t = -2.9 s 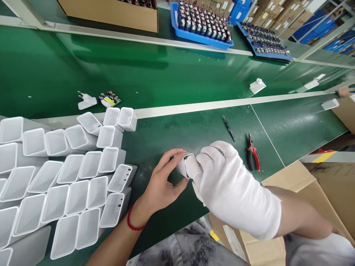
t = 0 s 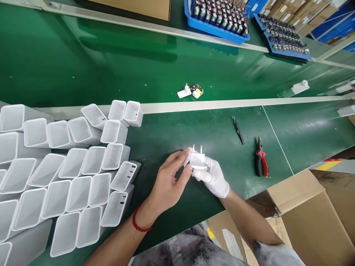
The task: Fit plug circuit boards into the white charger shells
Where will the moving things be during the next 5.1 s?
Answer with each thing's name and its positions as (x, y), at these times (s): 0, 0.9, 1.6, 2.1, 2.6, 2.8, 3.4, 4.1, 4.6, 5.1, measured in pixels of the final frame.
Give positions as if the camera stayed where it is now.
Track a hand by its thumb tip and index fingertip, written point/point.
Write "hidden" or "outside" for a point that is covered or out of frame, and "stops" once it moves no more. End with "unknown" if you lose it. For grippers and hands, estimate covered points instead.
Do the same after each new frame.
white charger shell: (197, 168) (197, 166) (209, 152) (230, 128) (221, 40) (222, 44) (271, 91) stops
circuit board with white plug: (197, 160) (197, 157) (217, 145) (247, 117) (236, 14) (231, 21) (280, 79) stops
circuit board with white plug: (196, 91) (196, 91) (196, 91) (196, 91) (196, 91) (196, 91) (260, 84) hidden (250, 202) (194, 178)
white charger shell: (124, 176) (124, 176) (124, 176) (124, 176) (124, 176) (124, 176) (124, 176) (142, 167) (182, 172) (181, 171)
left hand: (189, 166)/(192, 150) (194, 157)/(193, 150) (179, 165)/(181, 157) (181, 167)/(181, 157) (180, 167)/(181, 157) (180, 168)/(182, 157) (171, 182)/(176, 167) (138, 181)/(145, 175) (185, 181)/(184, 152) (190, 181)/(183, 155)
right hand: (193, 171)/(187, 160) (198, 170)/(198, 155) (215, 151)/(213, 145) (235, 127)/(234, 120) (212, 86)/(213, 79) (207, 85)/(210, 79) (250, 85)/(251, 85) (250, 115)/(223, 111) (239, 174)/(221, 142) (192, 186)/(195, 154)

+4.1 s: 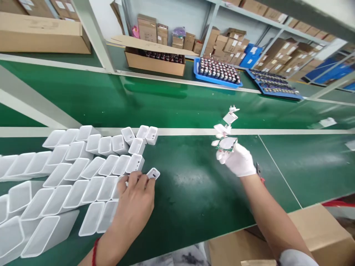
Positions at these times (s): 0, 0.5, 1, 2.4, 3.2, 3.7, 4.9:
circuit board with white plug: (227, 144) (210, 181) (185, 178) (181, 171) (182, 167) (181, 170) (184, 174)
white charger shell: (153, 175) (183, 184) (181, 182) (180, 182) (182, 179) (182, 182) (188, 179)
left hand: (149, 185)/(154, 182) (185, 193)/(185, 166) (188, 191)/(184, 169) (184, 190)/(184, 169) (187, 188)/(186, 172) (187, 190)/(186, 172) (184, 187)/(187, 171)
right hand: (232, 141)/(216, 137) (222, 182)/(212, 159) (189, 192)/(192, 165) (184, 188)/(182, 167) (185, 186)/(184, 165) (186, 188)/(186, 165) (187, 190)/(184, 165)

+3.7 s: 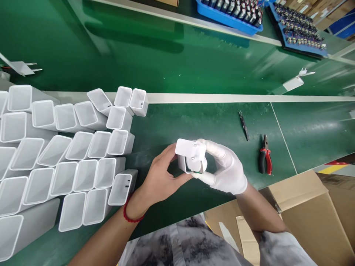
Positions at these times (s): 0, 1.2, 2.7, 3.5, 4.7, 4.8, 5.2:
circuit board with white plug: (195, 161) (199, 163) (199, 164) hidden (291, 60) stops
white charger shell: (186, 163) (201, 162) (199, 165) hidden (281, 74) stops
white charger shell: (121, 189) (121, 189) (121, 189) (121, 189) (169, 181) (173, 175) (179, 166)
circuit board with white plug: (11, 72) (11, 72) (11, 72) (11, 72) (175, 118) (177, 154) (216, 180)
left hand: (192, 169)/(191, 149) (188, 167)/(190, 148) (187, 161)/(190, 145) (175, 184)/(176, 156) (171, 187)/(172, 161) (176, 181)/(174, 161) (198, 180)/(183, 156)
right hand: (192, 170)/(192, 143) (193, 172)/(186, 141) (192, 160)/(185, 142) unknown

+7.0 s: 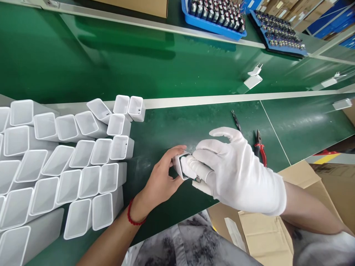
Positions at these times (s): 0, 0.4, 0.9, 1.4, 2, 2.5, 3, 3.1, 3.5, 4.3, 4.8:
white charger shell: (181, 166) (182, 167) (175, 163) (179, 158) (180, 159) (183, 159) (183, 159) (185, 161) (186, 152) (166, 63) (225, 71)
circuit board with white plug: (191, 167) (191, 167) (179, 156) (181, 151) (178, 161) (187, 160) (182, 152) (183, 153) (196, 129) (175, 60) (189, 66)
left hand: (187, 172)/(183, 154) (184, 173)/(185, 154) (188, 169)/(173, 150) (178, 161)/(181, 145) (180, 165)/(184, 148) (179, 162)/(182, 144) (176, 155)/(178, 142) (178, 156)/(180, 144) (180, 169)/(184, 151) (179, 165)/(185, 156) (180, 167)/(186, 157)
right hand: (193, 170)/(192, 165) (197, 170)/(196, 170) (192, 172)/(193, 138) (181, 167)/(173, 155) (179, 166)/(174, 158) (187, 163)/(176, 149) (188, 167)/(183, 144) (183, 172)/(181, 147) (199, 137)/(189, 130) (177, 74)/(180, 55) (193, 87)/(205, 68)

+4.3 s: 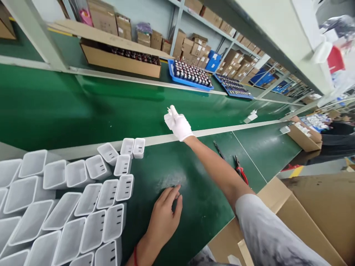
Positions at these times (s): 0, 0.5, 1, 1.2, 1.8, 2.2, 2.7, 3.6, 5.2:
white charger shell: (169, 120) (206, 123) stops
circuit board with white plug: (171, 112) (181, 115) stops
white charger shell: (125, 187) (125, 187) (125, 187) (126, 184) (153, 179) (166, 178) (167, 180) (162, 181) (162, 186)
red-handled pliers: (240, 168) (240, 168) (240, 170) (240, 172) (207, 160) (206, 157) (199, 158) (214, 151) (214, 151)
left hand: (179, 197)/(183, 187) (180, 199)/(184, 188) (181, 196)/(182, 185) (162, 193)/(157, 180) (168, 186)/(168, 173) (172, 187)/(165, 168) (172, 187)/(174, 177) (167, 190)/(156, 172) (172, 189)/(159, 171)
right hand: (172, 119)/(173, 107) (184, 127)/(191, 114) (232, 170)/(235, 166) (236, 172)/(236, 167) (202, 147)/(196, 147) (208, 144)/(200, 150) (198, 149)/(202, 139) (207, 148)/(209, 141) (197, 157)/(195, 157)

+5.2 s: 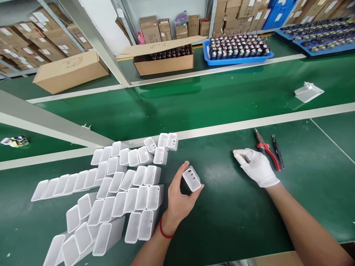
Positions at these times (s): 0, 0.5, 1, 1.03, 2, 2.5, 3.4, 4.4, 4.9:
white charger shell: (191, 179) (192, 179) (199, 186) (200, 186) (209, 193) (213, 197) (209, 191) (205, 186) (207, 182)
circuit board with white plug: (86, 127) (86, 127) (86, 127) (86, 127) (101, 131) (112, 130) (211, 196) (204, 189) (209, 186)
left hand: (200, 184)/(186, 165) (199, 184)/(186, 163) (208, 194)/(196, 173) (209, 195)/(196, 174) (223, 214)/(217, 189) (218, 210)/(210, 185) (215, 199)/(209, 178) (212, 195)/(205, 176) (210, 196)/(204, 173)

